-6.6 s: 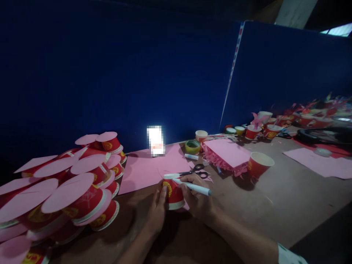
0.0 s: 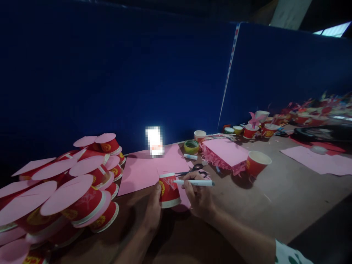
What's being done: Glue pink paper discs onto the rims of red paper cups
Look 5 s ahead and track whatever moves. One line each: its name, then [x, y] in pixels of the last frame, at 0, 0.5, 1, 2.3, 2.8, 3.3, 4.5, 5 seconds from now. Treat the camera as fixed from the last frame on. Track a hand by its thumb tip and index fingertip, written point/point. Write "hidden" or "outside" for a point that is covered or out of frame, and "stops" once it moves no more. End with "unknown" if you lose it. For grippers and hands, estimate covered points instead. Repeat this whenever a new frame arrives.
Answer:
red paper cup: hidden [164, 187] [161, 184] [151, 180] [155, 181] [151, 181] stops
white marker pen: [195, 183] [193, 184] [186, 190] [195, 170] hidden hidden [219, 166] [217, 170]
right hand: [186, 181]/[184, 184] [184, 180]/[180, 177] [179, 187]/[174, 180] [190, 168]/[185, 159] unknown

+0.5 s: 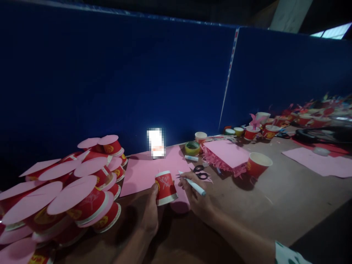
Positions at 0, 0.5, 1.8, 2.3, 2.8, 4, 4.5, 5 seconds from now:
red paper cup: [166, 188] [163, 185] [153, 180] [157, 181] [153, 181] stops
white marker pen: [194, 186] [187, 191] [196, 171] hidden hidden [220, 167] [218, 171] [198, 198]
left hand: [158, 183]/[167, 179] [154, 182]/[160, 176] [148, 181]/[153, 177] [162, 185]/[154, 176] [159, 186]/[146, 173] [190, 217]/[191, 204] [177, 210]/[177, 206] [180, 200]/[181, 199]
right hand: [185, 181]/[181, 178] [180, 188]/[175, 182] [191, 169]/[186, 160] unknown

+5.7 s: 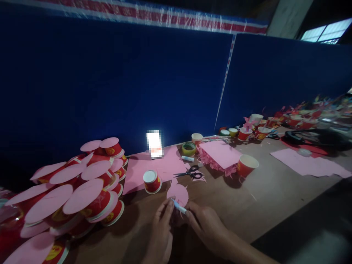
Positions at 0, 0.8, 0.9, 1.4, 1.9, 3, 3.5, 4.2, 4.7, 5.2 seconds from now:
white marker pen: [184, 211] [197, 195] [209, 181] [211, 174] stops
pink paper disc: [178, 194] [178, 194] [178, 194] [177, 195] [178, 202] [178, 202] [179, 201] [178, 212] stops
glue stick: [188, 158] [188, 158] [188, 158] [188, 158] [188, 158] [188, 158] [188, 158] [187, 158] [187, 165] [182, 191]
left hand: [174, 201]/[173, 197] [175, 200]/[172, 192] [171, 201]/[171, 196] [171, 208]/[174, 201] [172, 208]/[175, 205] [177, 214]/[179, 211] [176, 214]/[179, 211] [175, 214]/[178, 209] [173, 214]/[177, 211] [177, 212]/[175, 199]
right hand: [187, 211]/[185, 216] [200, 198]/[197, 194] [213, 184]/[211, 180] [183, 217]/[175, 207] [195, 204]/[190, 200] unknown

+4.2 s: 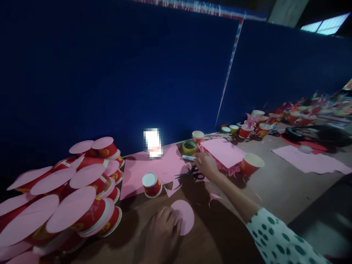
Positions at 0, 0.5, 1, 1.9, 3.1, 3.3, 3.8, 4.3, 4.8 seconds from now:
glue stick: [189, 158] [188, 166] [186, 199] [172, 213] [170, 211] [172, 214] [203, 212] [187, 227] [188, 225]
left hand: [179, 220]/[181, 215] [177, 220]/[180, 217] [181, 220]/[179, 204] [172, 213]/[175, 206] [170, 211]/[174, 207] [172, 212]/[175, 215] [171, 216]/[176, 212] [175, 219]/[180, 214] [173, 220]/[179, 216]
right hand: [195, 158]/[193, 156] [189, 165]/[186, 162] [191, 207]/[187, 199] [178, 226]/[179, 224] [179, 226]/[177, 218] [173, 241]/[173, 207] [202, 215]/[200, 207] [186, 230]/[182, 225] [185, 221]/[188, 225]

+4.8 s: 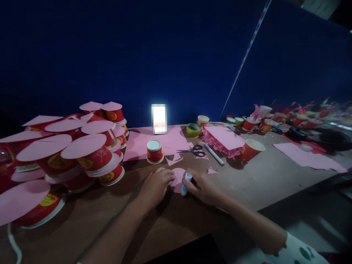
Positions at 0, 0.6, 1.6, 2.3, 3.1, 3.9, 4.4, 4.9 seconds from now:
glue stick: [186, 183] [188, 177] [190, 179] [188, 175] [184, 181] [184, 184] [166, 149] [204, 144]
right hand: [184, 179]/[186, 184] [186, 174]/[187, 179] [189, 178]/[189, 182] [186, 174]/[186, 176] [183, 179]/[183, 181] [184, 185]/[183, 185] [168, 149]/[163, 145] [205, 145]/[204, 142]

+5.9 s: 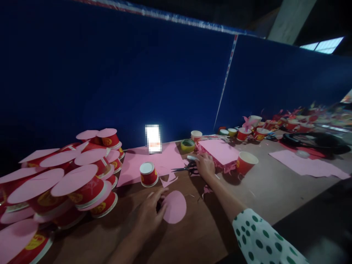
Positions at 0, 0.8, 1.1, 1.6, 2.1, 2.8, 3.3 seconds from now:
pink paper disc: [174, 207] [172, 172] [171, 170] [169, 173] stops
left hand: [166, 201]/[168, 189] [172, 177]/[169, 171] [171, 177]/[169, 173] [173, 177]/[170, 173] [174, 178]/[171, 176] [175, 178]/[172, 173] [174, 178]/[169, 170]
right hand: [197, 159]/[195, 155] [180, 174]/[184, 176] [179, 174]/[183, 176] [176, 176]/[178, 177] [175, 176]/[180, 179] [175, 178]/[178, 180] [174, 182]/[175, 183]

